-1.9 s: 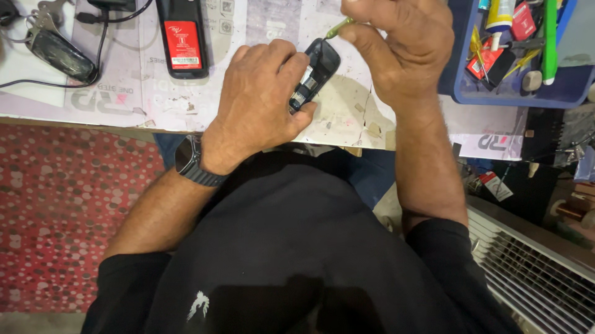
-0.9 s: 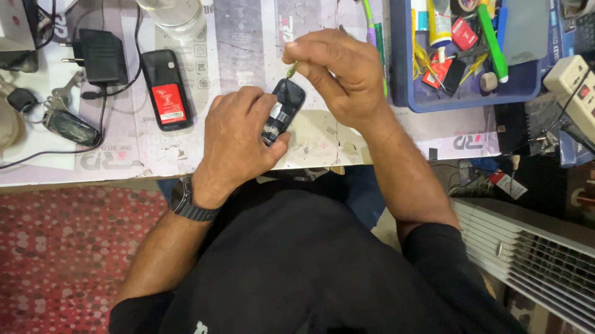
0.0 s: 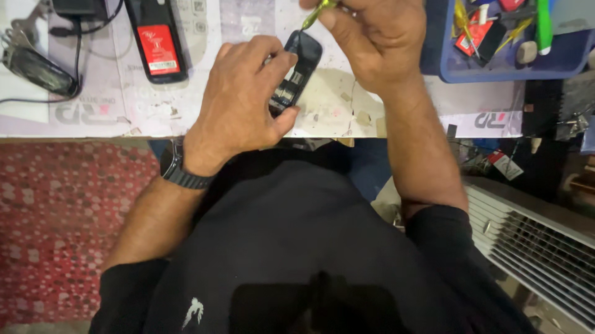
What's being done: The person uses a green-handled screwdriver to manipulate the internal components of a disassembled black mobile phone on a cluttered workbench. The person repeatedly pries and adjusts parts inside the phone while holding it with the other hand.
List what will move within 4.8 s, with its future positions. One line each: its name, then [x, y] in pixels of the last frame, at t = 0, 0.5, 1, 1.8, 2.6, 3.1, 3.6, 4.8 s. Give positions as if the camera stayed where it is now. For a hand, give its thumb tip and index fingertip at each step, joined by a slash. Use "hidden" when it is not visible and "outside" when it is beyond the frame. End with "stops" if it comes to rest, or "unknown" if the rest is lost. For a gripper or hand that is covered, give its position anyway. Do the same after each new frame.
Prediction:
opened black mobile phone: [296, 71] [298, 70] [300, 69] [299, 69] [292, 74] [292, 74] [292, 74] [286, 63]
green-handled screwdriver: [318, 11] hidden hidden [319, 24] [298, 1] [187, 19] hidden [341, 22]
red phone battery: [159, 49] [159, 49] [159, 49] [159, 49] [159, 49] [158, 35] [148, 30] hidden
left hand: [293, 112]/[293, 60] [294, 110]/[292, 62] [295, 109]/[291, 64] [284, 65]/[270, 44] [160, 60]/[152, 64] [160, 69]/[148, 63] [159, 67]/[151, 67] [272, 112]/[263, 65]

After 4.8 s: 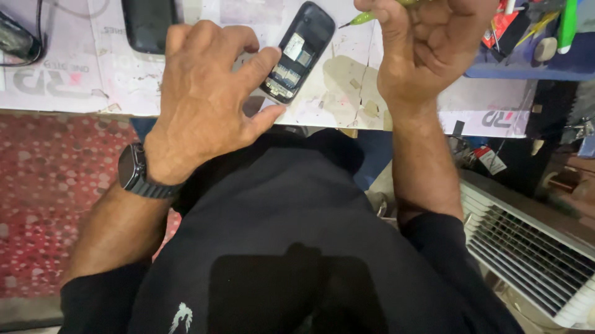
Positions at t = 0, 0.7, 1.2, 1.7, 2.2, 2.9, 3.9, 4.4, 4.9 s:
opened black mobile phone: [297, 53] [300, 55] [301, 53] [302, 55] [292, 54] [289, 42] [294, 55] stops
green-handled screwdriver: [370, 15] [378, 12] [366, 14] [375, 14] outside outside [370, 9] [368, 13] [367, 15]
left hand: [278, 110]/[273, 57] [281, 113]/[273, 58] [280, 112]/[271, 59] [280, 114]/[274, 61] [300, 105]/[298, 46] [296, 100]/[281, 46] [299, 105]/[289, 49] [300, 108]/[289, 53] [301, 108]/[287, 54]
right hand: [388, 2]/outside [398, 3]/outside [384, 3]/outside [378, 3]/outside outside outside [376, 1]/outside [380, 6]/[407, 1] [377, 10]/[403, 1]

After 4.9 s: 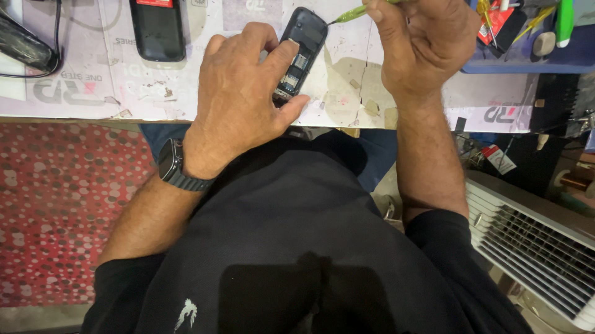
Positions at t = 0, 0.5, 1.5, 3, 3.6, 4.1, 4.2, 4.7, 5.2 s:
opened black mobile phone: [300, 56] [300, 56] [301, 55] [301, 53] [300, 51] [300, 50] stops
green-handled screwdriver: [363, 10] [365, 13] [363, 12] [362, 19] [354, 10] [358, 8] [354, 10] outside outside
left hand: [305, 101]/[291, 51] [306, 101]/[292, 49] [305, 102]/[291, 51] [301, 97]/[291, 50] [302, 97]/[292, 47] [301, 95]/[291, 46] [300, 94]/[293, 42] [303, 89]/[293, 38] [305, 90]/[295, 37]
right hand: [372, 5]/outside [370, 10]/outside [375, 5]/outside [367, 14]/[382, 1] [353, 11]/outside [356, 9]/outside [355, 12]/outside [350, 2]/outside outside

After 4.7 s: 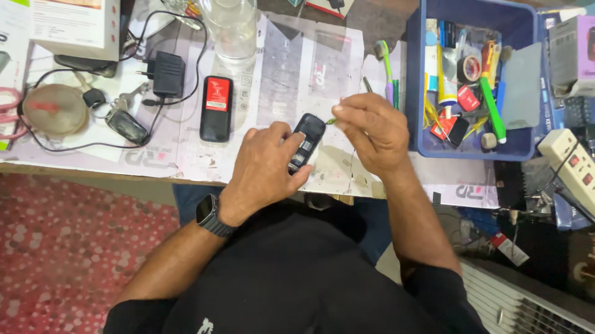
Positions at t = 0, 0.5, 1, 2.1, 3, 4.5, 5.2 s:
green-handled screwdriver: [335, 120] [340, 115] [339, 122] [356, 125] [337, 126] [345, 115] [356, 117]
left hand: [308, 171]/[302, 139] [310, 171]/[303, 138] [310, 175]/[304, 144] [288, 143]/[287, 140] [303, 176]/[294, 143] [295, 159]/[287, 145] [298, 161]/[289, 150]
right hand: [336, 121]/[338, 109] [341, 110]/[343, 100] [348, 114]/[349, 113] [370, 120]/[383, 102] [343, 120]/[360, 112] [341, 104]/[341, 100] [363, 107]/[360, 94]

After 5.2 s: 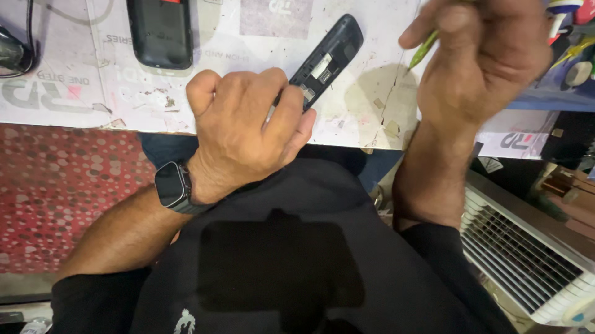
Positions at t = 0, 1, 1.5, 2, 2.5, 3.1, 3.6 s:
opened black mobile phone: [322, 67] [323, 47] [323, 47] [323, 47] [346, 28] [345, 17] [362, 39]
green-handled screwdriver: [430, 42] hidden hidden hidden outside [476, 26] [498, 16]

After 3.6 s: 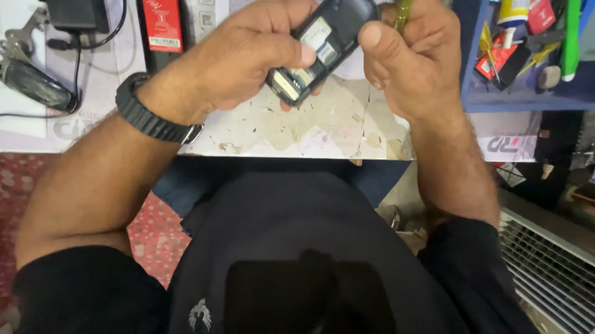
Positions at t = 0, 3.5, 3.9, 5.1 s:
opened black mobile phone: [322, 48] hidden [323, 41] [370, 66]
green-handled screwdriver: [403, 13] [410, 56] [383, 31] [434, 20]
right hand: [373, 30]/[376, 43] [406, 34]/[410, 44] [332, 51]/[366, 40] [409, 40]/[400, 30]

